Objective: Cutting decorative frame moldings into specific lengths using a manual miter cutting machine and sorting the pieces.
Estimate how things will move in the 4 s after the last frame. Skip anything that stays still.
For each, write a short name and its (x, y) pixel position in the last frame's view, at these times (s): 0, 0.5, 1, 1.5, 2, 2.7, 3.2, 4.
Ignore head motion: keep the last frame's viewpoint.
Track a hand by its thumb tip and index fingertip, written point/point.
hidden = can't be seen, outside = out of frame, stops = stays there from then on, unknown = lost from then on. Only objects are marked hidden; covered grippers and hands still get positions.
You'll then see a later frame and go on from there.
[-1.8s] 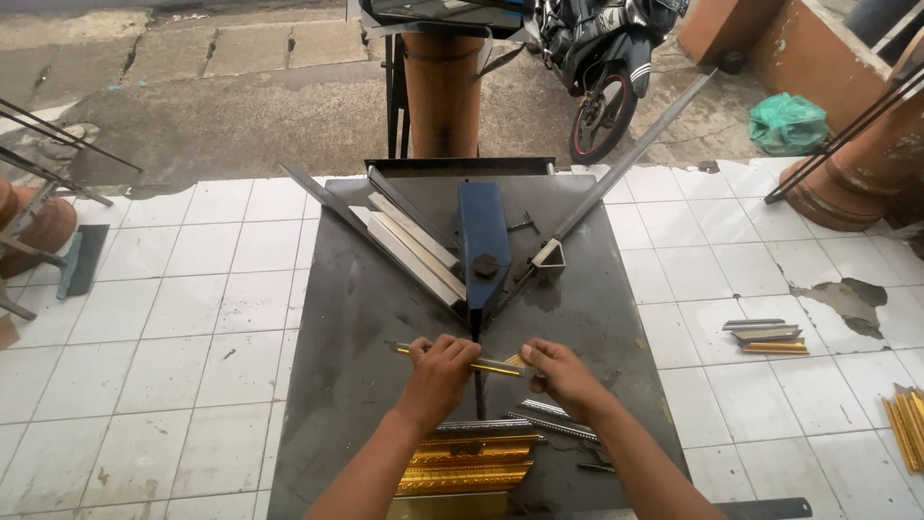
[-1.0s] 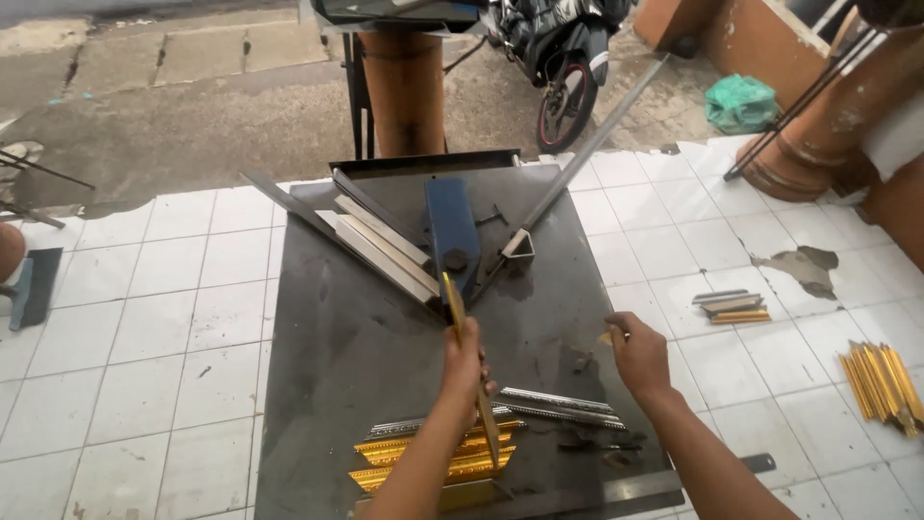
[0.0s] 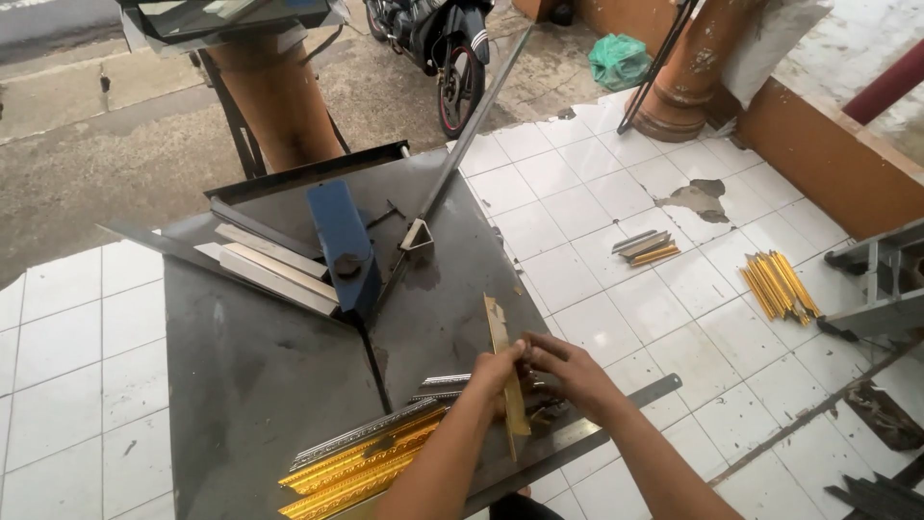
gold frame molding: (507, 378) (473, 374) (455, 378) (408, 327) (386, 321) (390, 302) (383, 260) (408, 317)
left hand: (540, 339)/(521, 358) (479, 340)/(480, 349) (449, 335)/(459, 345) (313, 379)/(312, 364) (309, 394)/(265, 372) (307, 392)/(264, 369) (296, 345)/(260, 325) (268, 397)/(275, 394)
right hand: (521, 349)/(522, 335) (542, 313)/(534, 335) (496, 328)/(507, 343) (410, 314)/(416, 326) (382, 343)/(391, 309) (404, 316)/(393, 287) (409, 278)/(385, 256) (425, 316)/(397, 291)

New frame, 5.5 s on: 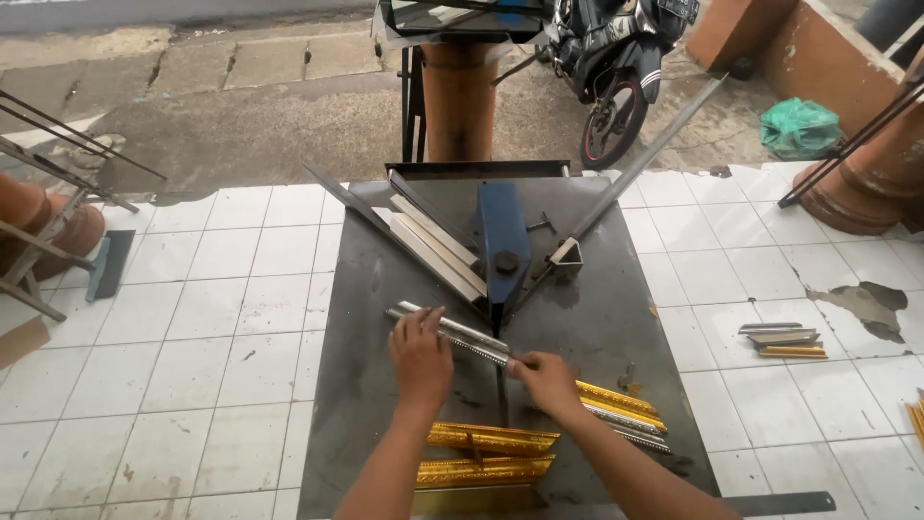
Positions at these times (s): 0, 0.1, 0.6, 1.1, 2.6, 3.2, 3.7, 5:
silver frame molding: (453, 334) (456, 324) (448, 314) (451, 309) (436, 359) (453, 349) (457, 368) (506, 348)
left hand: (442, 339)/(441, 312) (451, 344)/(447, 321) (462, 354)/(452, 313) (462, 347)/(458, 310) (445, 358)/(455, 342) (464, 342)/(489, 339) (480, 356)/(480, 343) (454, 389)/(466, 374)
right hand: (508, 362)/(514, 364) (503, 356)/(513, 367) (561, 334)/(569, 303) (566, 336)/(571, 312) (568, 347)/(562, 336) (543, 328)/(535, 324) (582, 323)/(579, 354) (540, 308)/(528, 299)

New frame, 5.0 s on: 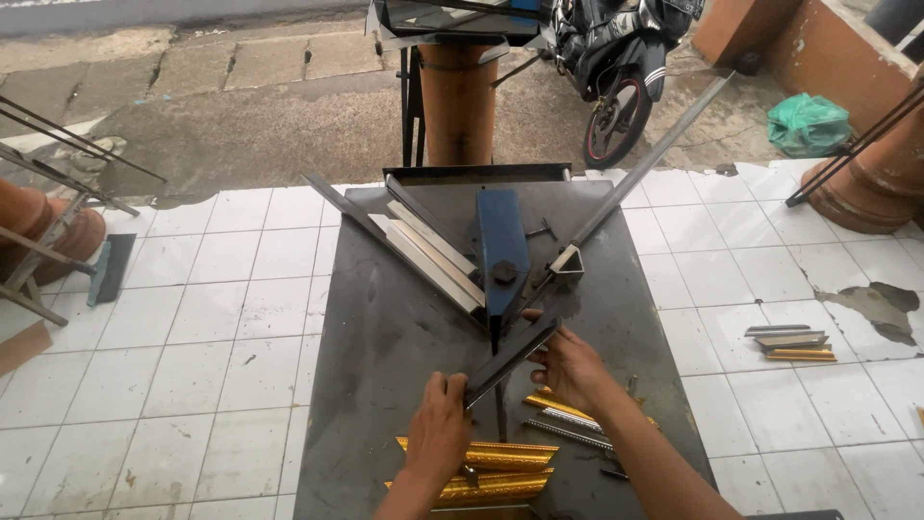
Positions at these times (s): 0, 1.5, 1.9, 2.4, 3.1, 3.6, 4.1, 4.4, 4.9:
silver frame molding: (505, 364) (494, 357) (438, 326) (446, 317) (452, 308) (448, 280) (441, 351) (437, 370) (472, 390)
left hand: (451, 408)/(463, 393) (474, 395)/(469, 359) (416, 350)/(421, 319) (456, 364)/(457, 322) (453, 356)/(461, 318) (456, 327)/(460, 292) (458, 369)/(463, 334) (463, 367)/(461, 358) (484, 377)/(493, 370)
right hand: (539, 326)/(527, 316) (528, 362)/(518, 357) (571, 351)/(572, 337) (568, 357)/(576, 332) (575, 349)/(570, 326) (578, 323)/(566, 298) (586, 375)/(573, 337) (538, 354)/(535, 357) (563, 321)/(556, 326)

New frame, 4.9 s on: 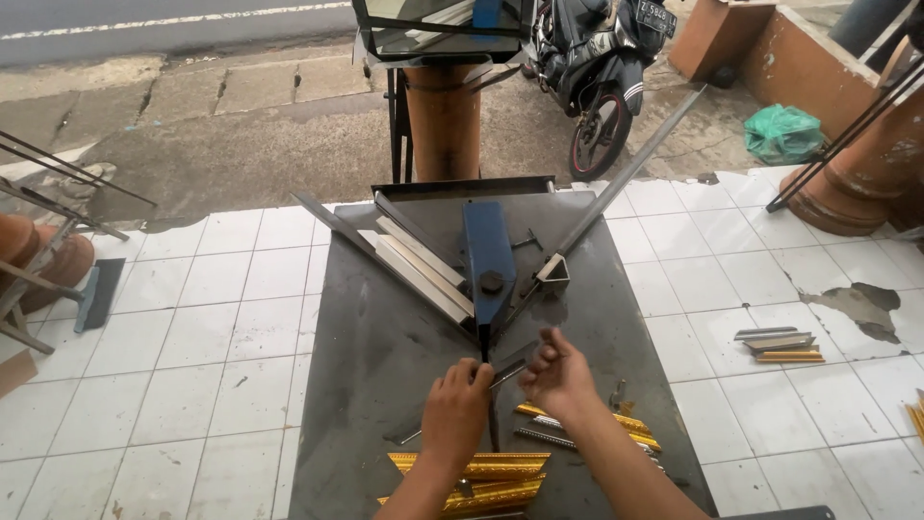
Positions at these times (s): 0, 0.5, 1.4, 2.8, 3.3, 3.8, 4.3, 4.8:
silver frame molding: (465, 400) (516, 364) (515, 335) (518, 329) (519, 332) (517, 302) (520, 312) (541, 356)
small silver molding offcut: hidden hidden hidden hidden hidden hidden (473, 377) (459, 398)
left hand: (476, 387)/(484, 379) (474, 344)/(471, 345) (440, 402)/(432, 358) (440, 402)/(433, 357) (440, 406)/(433, 357) (439, 362)/(433, 324) (439, 388)/(431, 342) (452, 408)/(453, 393)
right hand: (552, 329)/(546, 333) (519, 364)/(524, 361) (514, 361)/(521, 326) (506, 336)/(530, 317) (537, 338)/(533, 313) (538, 316)/(529, 286) (534, 327)/(527, 303) (565, 368)/(565, 342)

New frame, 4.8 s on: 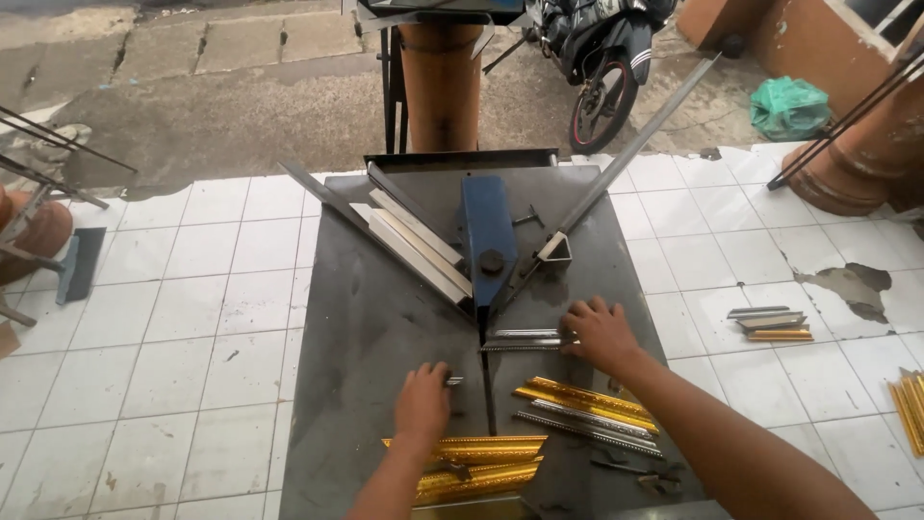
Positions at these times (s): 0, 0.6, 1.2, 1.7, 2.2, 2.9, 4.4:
gold frame molding: (586, 402) (564, 405) (477, 341) (348, 388) (346, 400) stops
silver frame molding: (537, 339) (565, 384) (466, 355) (328, 387) (327, 401) stops
silver frame molding: (592, 419) (562, 420) (491, 388) hidden hidden (303, 408) (303, 408)
dark silver frame molding: (588, 433) (579, 439) (512, 410) hidden hidden (290, 413) (290, 413)
gold frame molding: (469, 449) (469, 449) (469, 449) (469, 449) (467, 441) (411, 347) (442, 323)
small silver molding offcut: (452, 381) (397, 407) (397, 407) (419, 404) (488, 408) (581, 412) (581, 412)
left hand: (445, 390)/(446, 376) (473, 425)/(470, 397) (484, 389)/(470, 377) (348, 419)/(302, 402) (446, 468)/(457, 431) (433, 353)/(424, 347) (456, 364)/(446, 319)
right hand: (561, 351)/(561, 324) (572, 451)/(573, 372) (481, 377)/(477, 352) (428, 410)/(412, 408) (581, 427)/(572, 419) (480, 391)/(478, 383) (528, 353)/(537, 320)

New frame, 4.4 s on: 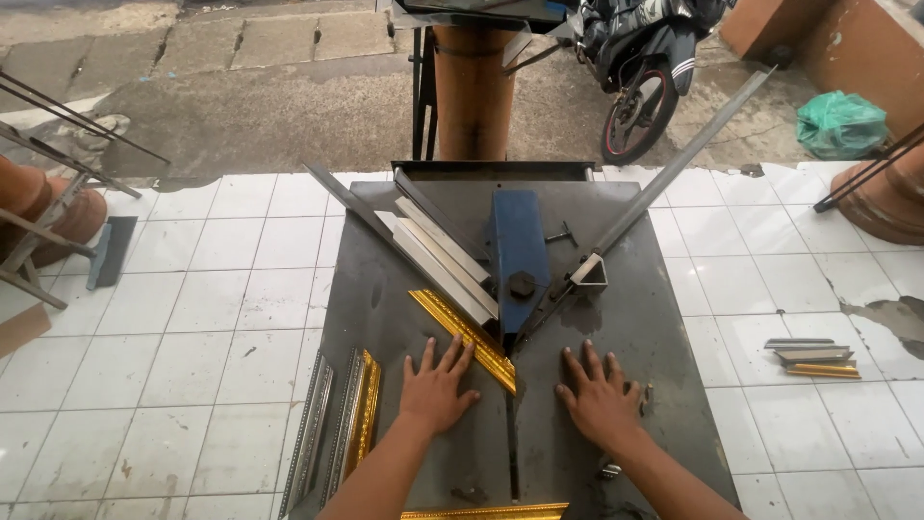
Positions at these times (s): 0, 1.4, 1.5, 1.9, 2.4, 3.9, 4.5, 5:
gold frame molding: (463, 339) (441, 381) (453, 379) (505, 381) (515, 369) (547, 312) (546, 316) (558, 372)
left hand: (479, 393)/(470, 342) (447, 399)/(455, 379) (468, 397)/(469, 387) (527, 408)/(519, 398) (519, 386)/(517, 378) (460, 367)/(454, 327) (460, 374)/(454, 333) (475, 407)/(467, 383)
right hand: (557, 386)/(567, 349) (603, 438)/(593, 435) (593, 427)/(586, 423) (586, 367)/(573, 372) (529, 390)/(520, 404) (558, 345)/(543, 311) (555, 354)/(541, 318) (553, 394)/(546, 360)

